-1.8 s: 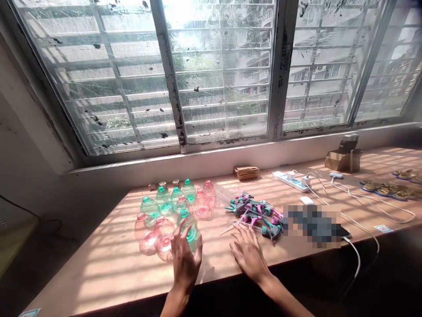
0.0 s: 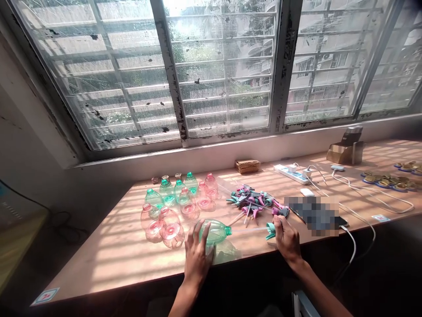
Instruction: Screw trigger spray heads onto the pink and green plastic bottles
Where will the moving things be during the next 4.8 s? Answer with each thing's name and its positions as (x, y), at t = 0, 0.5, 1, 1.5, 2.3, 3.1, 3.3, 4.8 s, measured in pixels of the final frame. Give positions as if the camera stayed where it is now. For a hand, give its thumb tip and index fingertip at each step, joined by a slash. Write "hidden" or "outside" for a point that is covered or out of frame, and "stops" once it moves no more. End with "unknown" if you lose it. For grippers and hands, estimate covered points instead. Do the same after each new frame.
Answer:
green plastic bottle: (216, 232) (217, 227) (215, 230) (216, 228) (215, 223) stops
teal and gray trigger spray head: (274, 229) (241, 237) (243, 250) (244, 245) (241, 226) stops
left hand: (207, 242)/(209, 224) (213, 238)/(214, 223) (210, 228)/(205, 221) stops
right hand: (269, 219)/(270, 215) (235, 224)/(232, 221) (230, 247)/(226, 228) (229, 238)/(239, 238) (233, 221)/(229, 218) (232, 222)/(229, 219) stops

